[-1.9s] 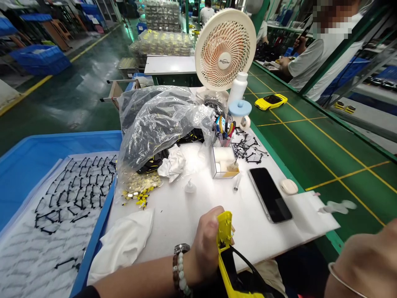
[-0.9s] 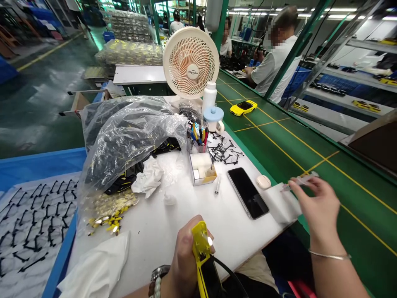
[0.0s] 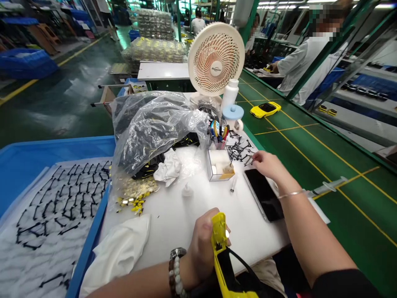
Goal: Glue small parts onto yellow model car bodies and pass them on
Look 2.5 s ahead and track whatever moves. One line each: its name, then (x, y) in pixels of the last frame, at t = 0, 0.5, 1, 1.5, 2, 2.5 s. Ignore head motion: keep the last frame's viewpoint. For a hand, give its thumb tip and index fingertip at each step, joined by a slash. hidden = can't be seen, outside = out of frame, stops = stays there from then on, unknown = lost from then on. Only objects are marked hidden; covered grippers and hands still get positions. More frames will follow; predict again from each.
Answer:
yellow model car body: (233, 272) (238, 274) (238, 277) (238, 275) (238, 277) (240, 281)
small black plastic frame part: (251, 160) (241, 233) (228, 228) (229, 228) (228, 229) (230, 224)
left hand: (208, 215)/(225, 234) (210, 214)/(224, 231) (211, 214)/(220, 232) (212, 215)/(221, 231) (210, 216)/(219, 233) (226, 233)/(224, 238)
right hand: (250, 158)/(252, 160) (251, 234)/(254, 222) (240, 230)/(235, 228) (241, 230)/(239, 228) (241, 231)/(241, 230) (242, 232)/(240, 233)

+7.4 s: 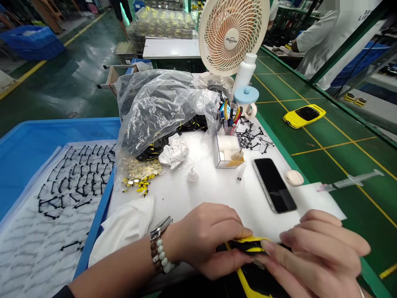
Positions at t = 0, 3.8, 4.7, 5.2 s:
yellow model car body: (257, 275) (242, 242) (270, 273) (279, 264)
small black plastic frame part: (256, 252) (253, 217) (266, 217) (284, 217)
left hand: (256, 263)/(255, 243) (238, 233)/(236, 230) (250, 223)/(256, 212) (261, 270)/(267, 211)
right hand: (267, 243)/(266, 254) (295, 262)/(276, 249) (281, 243)/(271, 260) (287, 222)/(272, 238)

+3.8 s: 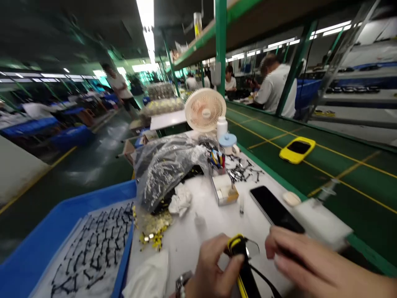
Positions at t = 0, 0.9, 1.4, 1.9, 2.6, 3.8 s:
yellow model car body: (248, 275) outside (278, 287) (285, 288) (283, 286) (273, 248)
small black plastic frame part: (251, 247) (257, 242) (266, 238) hidden hidden hidden
left hand: (243, 266)/(241, 264) (247, 251)/(248, 239) (250, 282)/(257, 236) outside outside (276, 278)/(306, 297)
right hand: (271, 269)/(270, 271) (279, 267)/(280, 291) (285, 246)/(278, 268) (279, 249)/(282, 267) (275, 256)/(277, 266) outside/(272, 229)

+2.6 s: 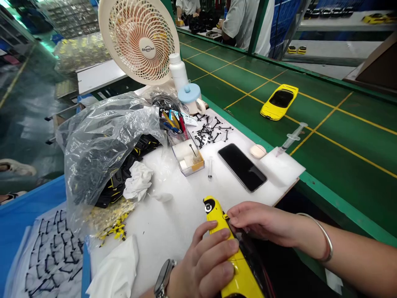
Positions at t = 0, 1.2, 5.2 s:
yellow model car body: (239, 258) (232, 218) hidden
left hand: (221, 293)/(232, 276) (233, 249)/(260, 271) unknown
right hand: (233, 229)/(236, 231) (245, 274)/(234, 193) unknown

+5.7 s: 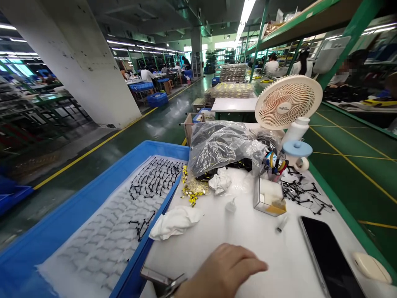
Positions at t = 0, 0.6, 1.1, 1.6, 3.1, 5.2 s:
yellow model car body: hidden (203, 274) (211, 283) (240, 295) outside (262, 294)
small yellow side mirror: hidden hidden hidden hidden (268, 251) (259, 249)
left hand: outside/(270, 271) (185, 232)/(205, 256) (192, 242)/(215, 274) (224, 231)/(249, 272) (244, 234)/(262, 252) (239, 225)/(260, 251)

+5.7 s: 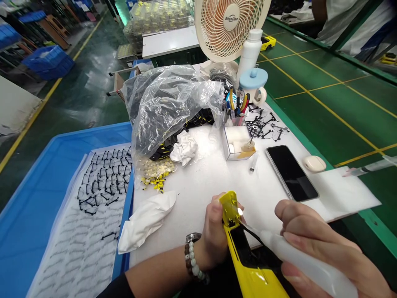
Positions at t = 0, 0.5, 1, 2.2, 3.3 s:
yellow model car body: (253, 263) (254, 263) (254, 259) (263, 243) (257, 246)
translucent glue bottle: (310, 265) (312, 265) (316, 180) (199, 166) (199, 166)
thin black-handled tool: hidden hidden hidden (313, 170) (291, 145)
left hand: (215, 200)/(241, 211) (214, 200)/(241, 211) (214, 201)/(240, 212) (218, 182)/(240, 200) (218, 183)/(239, 201)
right hand: (285, 253)/(282, 253) (284, 257)/(284, 259) (286, 170)/(295, 168) (309, 172)/(368, 152) (293, 153)/(314, 144)

